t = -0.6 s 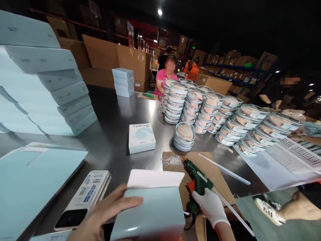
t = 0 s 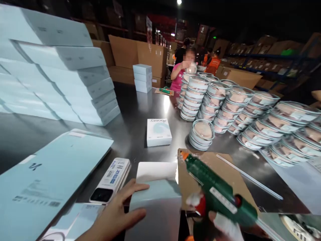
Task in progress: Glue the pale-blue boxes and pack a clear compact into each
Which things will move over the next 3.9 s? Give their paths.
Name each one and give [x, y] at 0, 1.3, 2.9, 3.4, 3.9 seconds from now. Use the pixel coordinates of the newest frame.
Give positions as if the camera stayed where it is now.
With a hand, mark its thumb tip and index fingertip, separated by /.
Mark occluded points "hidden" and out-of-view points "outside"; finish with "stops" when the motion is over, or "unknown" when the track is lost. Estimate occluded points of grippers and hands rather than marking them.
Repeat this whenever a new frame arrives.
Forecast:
green hot glue gun: [221, 195] [217, 189] [223, 191] stops
pale-blue box: [154, 204] [157, 212] [138, 182] [161, 176] hidden
left hand: [138, 210]/[146, 188] [134, 225]/[145, 200] [116, 191]/[132, 172] [137, 189]/[144, 162] unknown
right hand: [212, 208]/[201, 195] [219, 189]/[215, 189] [203, 136]/[208, 131] unknown

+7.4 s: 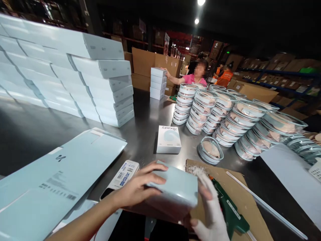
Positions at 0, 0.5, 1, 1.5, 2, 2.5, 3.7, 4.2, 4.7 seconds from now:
green hot glue gun: [230, 209] [230, 209] [230, 209] [230, 209] [230, 209] [230, 209] [242, 229] hidden hidden
pale-blue box: [173, 191] [186, 139] [169, 131] [175, 133] stops
pale-blue box: [60, 173] [60, 173] [58, 179] [134, 200] [176, 189] [188, 187] [162, 221] [164, 215] [161, 220]
left hand: [159, 188]/[161, 182] [117, 151]/[118, 142] [67, 145]/[55, 151] [119, 184]/[117, 179] [166, 185]/[172, 163] [160, 159]/[163, 147] [144, 226]/[153, 200] [154, 227]/[163, 203] [140, 228]/[149, 200]
right hand: [197, 213]/[203, 188] [184, 158]/[195, 144] [172, 146]/[175, 134] [167, 207]/[165, 186] [217, 182]/[232, 159] [204, 175]/[214, 159] [228, 236]/[211, 214] unknown

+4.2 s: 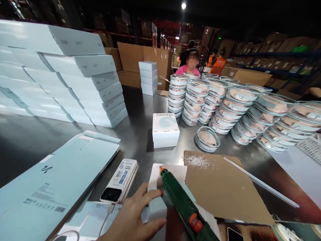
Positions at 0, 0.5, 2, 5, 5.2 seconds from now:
green hot glue gun: hidden hidden [225, 190] hidden [190, 181]
pale-blue box: [163, 204] [162, 209] [176, 198] [170, 173] [174, 170]
left hand: [155, 216]/[162, 193] [142, 219]/[149, 193] [144, 182]/[132, 163] [165, 177]/[167, 159] [169, 181]/[172, 162]

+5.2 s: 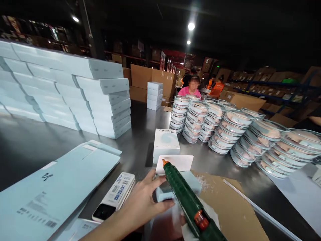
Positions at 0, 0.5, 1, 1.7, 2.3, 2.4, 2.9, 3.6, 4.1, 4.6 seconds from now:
green hot glue gun: [188, 203] [207, 207] [224, 211] [229, 215] stops
pale-blue box: [173, 189] [173, 195] [170, 200] [168, 201] [184, 185] [191, 163] [165, 132] [168, 135] stops
pale-blue box: [55, 187] [55, 187] [55, 187] [55, 187] [55, 187] [55, 187] [53, 191] [131, 209] [157, 211] [178, 190]
left hand: [167, 200]/[171, 180] [165, 201]/[167, 180] [155, 219]/[164, 195] [156, 212]/[162, 210] [142, 185]/[143, 162] [127, 175]/[128, 158] [60, 160]/[45, 170] [118, 195]/[117, 188] outside/[162, 180] [162, 199]/[165, 168]

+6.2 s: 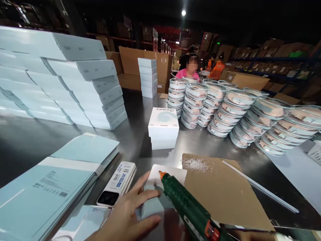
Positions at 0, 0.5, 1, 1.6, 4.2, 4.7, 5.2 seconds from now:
pale-blue box: [160, 204] [161, 205] [157, 213] [156, 221] hidden [165, 187] [164, 189]
clear round compact: [196, 90] [196, 90] [196, 90] [196, 90] [227, 100] [202, 164] [166, 185]
left hand: [152, 213]/[158, 193] [150, 213]/[155, 194] [135, 227]/[143, 204] [138, 219]/[144, 205] unknown

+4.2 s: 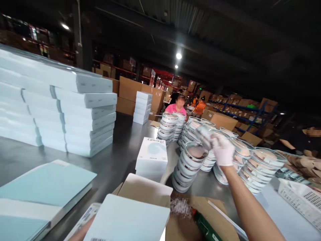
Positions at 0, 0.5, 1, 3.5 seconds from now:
pale-blue box: hidden [146, 237] outside [153, 237]
clear round compact: [206, 139] [184, 208] [145, 234] hidden
right hand: [210, 132]/[211, 135] [201, 174]/[200, 182] outside/[167, 224] unknown

